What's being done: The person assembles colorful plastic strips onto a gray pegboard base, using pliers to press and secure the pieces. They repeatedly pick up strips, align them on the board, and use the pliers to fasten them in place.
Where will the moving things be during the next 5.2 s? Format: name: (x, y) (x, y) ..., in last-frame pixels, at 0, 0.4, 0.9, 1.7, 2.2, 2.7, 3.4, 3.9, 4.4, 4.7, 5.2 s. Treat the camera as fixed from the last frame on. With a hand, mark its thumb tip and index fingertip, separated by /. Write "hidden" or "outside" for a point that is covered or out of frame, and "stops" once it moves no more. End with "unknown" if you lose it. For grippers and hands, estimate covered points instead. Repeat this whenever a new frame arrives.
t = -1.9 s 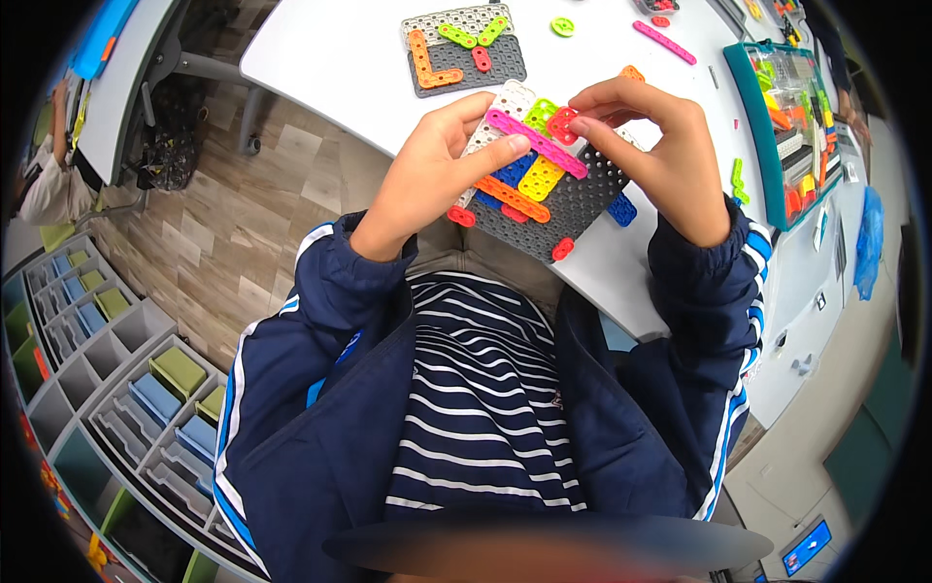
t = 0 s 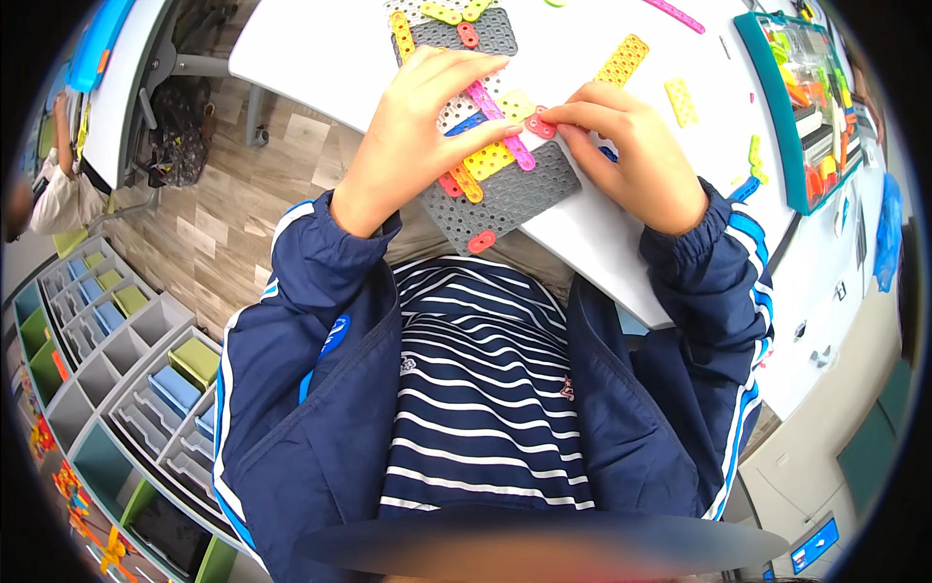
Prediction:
gray pegboard assembly with orange strip: (492, 178) (501, 154) (511, 158) (488, 158) (485, 154) (488, 153) (474, 149) (476, 151) (472, 148) stops
long white perforated plate: hidden hidden (656, 146) (616, 153) (565, 117) (567, 120) (566, 120) (567, 120) (568, 134) stops
pink perforated strip: (501, 125) (521, 107) (509, 93) (510, 95) (516, 111) (519, 110) (513, 102) (517, 100) (524, 100) stops
yellow perforated plate: (491, 157) (505, 138) hidden hidden (488, 130) (490, 128) (489, 128) (491, 124) (496, 118) stops
blue perforated plate: (466, 128) (484, 104) (494, 111) (484, 95) (484, 92) (485, 91) (472, 100) (474, 98) (482, 91) stops
small lime green plate: (515, 106) (532, 88) (534, 90) (530, 91) (532, 91) (532, 91) (529, 91) (534, 90) (542, 93) (547, 96) (552, 93)
blue perforated plate: (609, 154) (609, 154) (609, 154) (652, 132) (651, 92) stops
left hand: (507, 126)/(509, 60) (522, 104)/(528, 48) (525, 183)/(552, 138) (504, 162)/(533, 139) (498, 133)/(519, 97) (502, 129)/(523, 96) (434, 183)/(421, 70) (444, 205)/(441, 75) (444, 185)/(458, 69) (443, 185)/(464, 71) (397, 150)/(381, 89)
right hand: (563, 131)/(550, 115) (572, 132)/(569, 119) (653, 121)/(660, 93) (602, 130)/(617, 110) (575, 131)/(570, 97) (576, 135)/(573, 100) (585, 136)/(573, 76) (586, 142)/(563, 81) (586, 155)/(571, 98) (586, 161)/(574, 103) (593, 160)/(583, 99)

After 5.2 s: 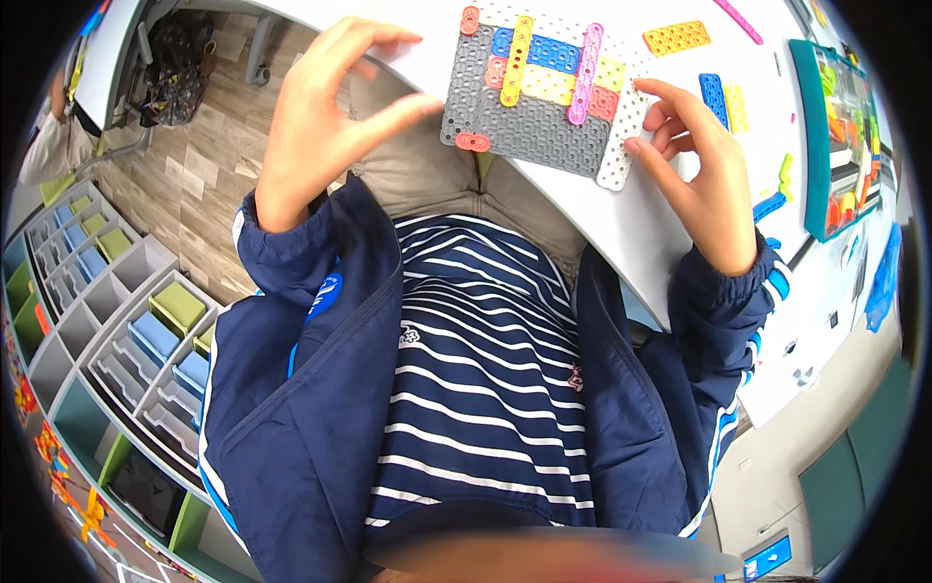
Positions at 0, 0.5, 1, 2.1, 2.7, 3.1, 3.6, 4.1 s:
gray and white board with LY letters: outside outside outside (559, 90) (542, 65) (561, 95) outside outside
left hand: (427, 103)/(419, 33) (434, 81)/(427, 100) outside (514, 126)/(554, 8) (501, 114)/outside (512, 123)/(554, 8) outside (468, 23)/outside
right hand: (636, 149)/(638, 86) (628, 143)/(631, 85) (609, 142)/(615, 81) (655, 118)/(653, 90) (640, 126)/(640, 91) (641, 124)/(640, 88) (644, 122)/(642, 87) (654, 111)/(658, 72)

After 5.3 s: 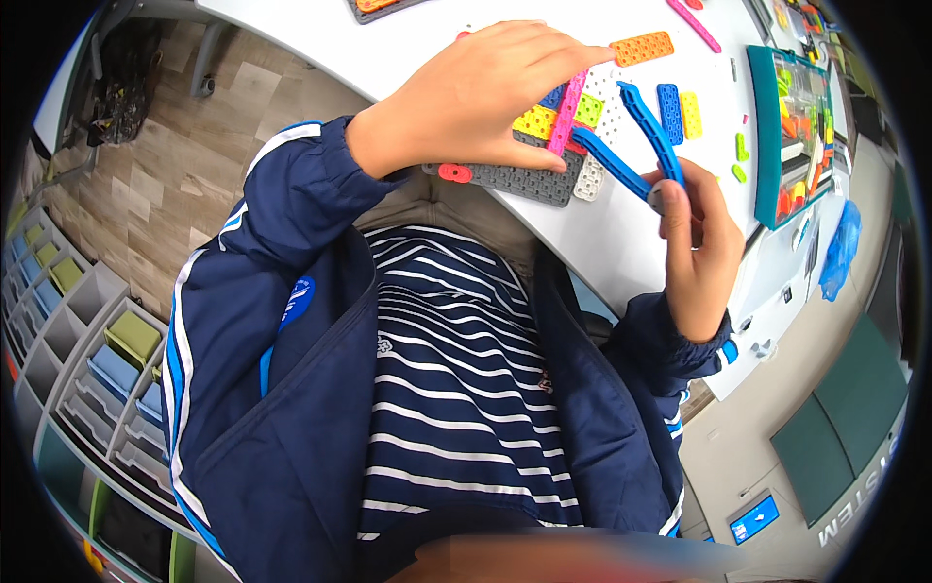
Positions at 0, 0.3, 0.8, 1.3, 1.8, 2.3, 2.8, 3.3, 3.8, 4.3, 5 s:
blue-handled pliers: (645, 160) (654, 150) (648, 161) (655, 129) (649, 131) (667, 114) (656, 90) (635, 196) (630, 202) (603, 210) (681, 177)
left hand: (557, 150)/(615, 61) (562, 154)/(618, 53) (566, 155)/(616, 56) (564, 152)/(621, 58) (564, 150)/(609, 54) (568, 152)/(606, 54) (565, 155)/(611, 62) (571, 157)/(608, 62) (576, 163)/(611, 64) (562, 164)/(602, 67) (577, 172)/(619, 47)
right hand: (666, 178)/(667, 162) (690, 171)/(690, 151) (641, 193)/(645, 138) (647, 157)/(652, 123) (635, 149)/(635, 118) (663, 138)/(671, 113) (650, 115)/(637, 91) (645, 221)/(628, 185) (630, 224)/(627, 187) (628, 232)/(614, 180) (671, 190)/(678, 163)

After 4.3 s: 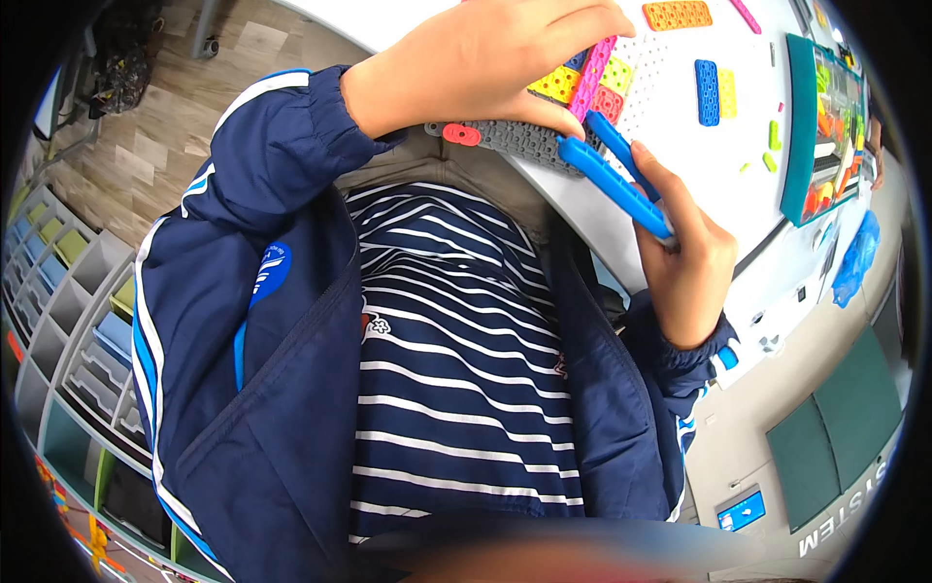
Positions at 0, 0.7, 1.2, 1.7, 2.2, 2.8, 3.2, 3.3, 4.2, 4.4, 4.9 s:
gray pegboard assembly with orange strip: (530, 131) (533, 130) (511, 82) (511, 82) (511, 82) (511, 82) (511, 82) (511, 82) (531, 109) stops
small red square plate: (607, 103) (607, 103) (607, 103) (607, 103) (607, 103) (607, 103) (607, 103) (607, 103) (619, 94) (612, 86) (620, 89)
blue-handled pliers: (626, 184) (712, 157) (718, 111) stops
pink perforated strip: (591, 79) (610, 68) outside (629, 95) (616, 132) (623, 94) hidden hidden hidden hidden hidden
yellow perforated plate: (558, 85) (574, 83) (541, 1) (650, 169) (652, 160) (665, 138) (681, 110) (674, 107) (571, 80) (562, 71) (561, 80)
left hand: (583, 128)/(634, 27) (600, 139)/(655, 7) outside (679, 123)/(696, 157) (621, 73)/(625, 166) (643, 113)/(624, 121) outside outside (547, 87)/(578, 45) (540, 87)/(560, 42) (542, 90)/(562, 50)
right hand: (650, 210)/(639, 151) (699, 170)/(709, 142) (698, 140)/(753, 110) (617, 159)/(668, 134) (624, 161)/(652, 135) (650, 143)/(641, 132) (669, 118)/(676, 112) (668, 115)/(674, 113) (612, 108)/(629, 83) (602, 106)/(607, 86) (597, 104)/(626, 73)

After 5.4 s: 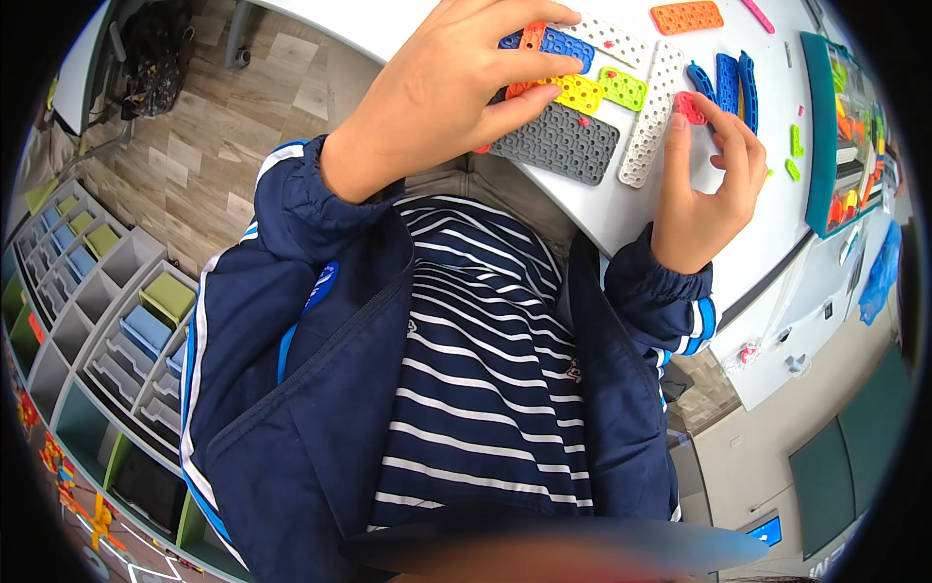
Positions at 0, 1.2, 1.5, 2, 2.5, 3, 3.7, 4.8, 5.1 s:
small red square plate: (689, 108) (634, 154) stops
long white perforated plate: (651, 115) (638, 132) (633, 125) stops
blue-handled pliers: (732, 105) (732, 105) (732, 105) (737, 120) (665, 103) (700, 102) (637, 89) (644, 80) (676, 51)
yellow perforated plate: (571, 92) (561, 96) (562, 89) (563, 87) (559, 77) stops
small lime green plate: (622, 89) (614, 84) (613, 71) stops
left hand: (550, 91)/(572, 64) (523, 148)/outside (513, 130)/outside (533, 107)/(563, 10) (545, 107)/outside (546, 108)/outside (548, 112)/outside (550, 112)/outside (547, 108)/outside
right hand: (675, 118)/(695, 100) (626, 142)/(637, 116) (676, 139)/(690, 121) (738, 138)/(745, 130) (697, 134)/(713, 80) (733, 121)/(722, 60) (638, 117)/(651, 104) (634, 108)/(644, 83) (668, 78)/(682, 51)

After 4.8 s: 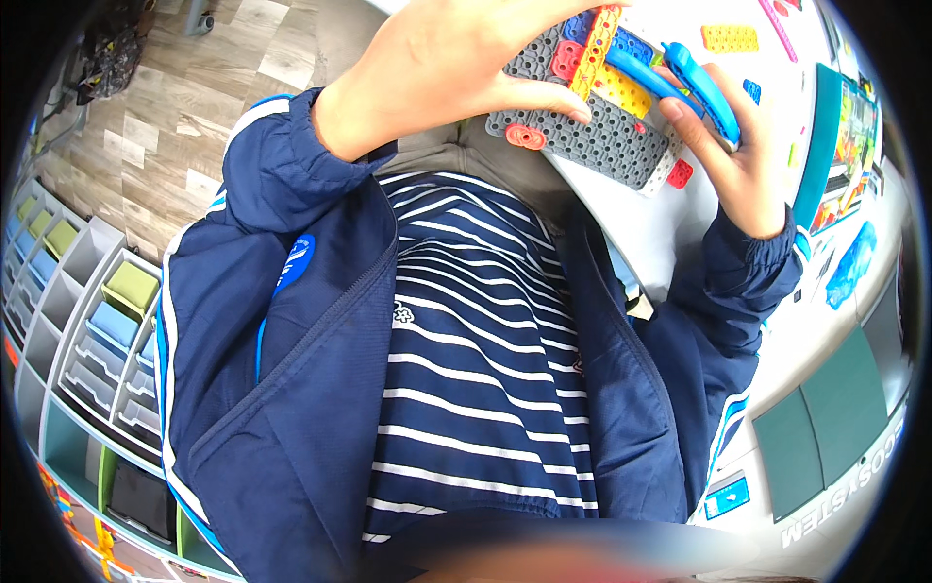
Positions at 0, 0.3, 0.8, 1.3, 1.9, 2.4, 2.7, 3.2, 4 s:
gray pegboard assembly with orange strip: (588, 109) (586, 110) (597, 109) (607, 103) (594, 93) (585, 102) (571, 94) (580, 94) (585, 107)
long white perforated plate: (671, 149) (671, 149) (671, 149) (671, 149) (671, 149) (671, 149) (671, 149) (695, 165) (698, 173)
blue-handled pliers: (684, 93) (720, 75) (717, 55) (732, 56) (728, 96) (795, 139) (689, 130) (770, 129) (695, 29)
yellow perforated plate: (622, 92) (622, 92) (622, 92) (622, 92) (622, 92) (622, 92) (622, 92) (704, 87) (702, 92)
blue perforated plate: (617, 42) (617, 42) (617, 42) (617, 42) (638, 38) (711, 75) (704, 68) (718, 66) hidden
small lime green plate: (672, 89) (672, 89) (672, 89) (672, 89) (672, 89) (672, 89) (672, 89) (706, 130) (710, 135)
left hand: (595, 112)/outside (594, 108)/outside (596, 111)/outside (608, 103)/outside (598, 87)/outside (589, 94)/outside (581, 92)/outside (587, 92)/outside (591, 114)/outside
right hand: (664, 114)/(674, 89) (704, 94)/(717, 67) (715, 82)/(729, 57) (721, 81)/(735, 56) (727, 114)/(737, 97) (780, 144)/(791, 138) (694, 145)/(700, 122) (759, 144)/(770, 138) (714, 80)/(707, 19)

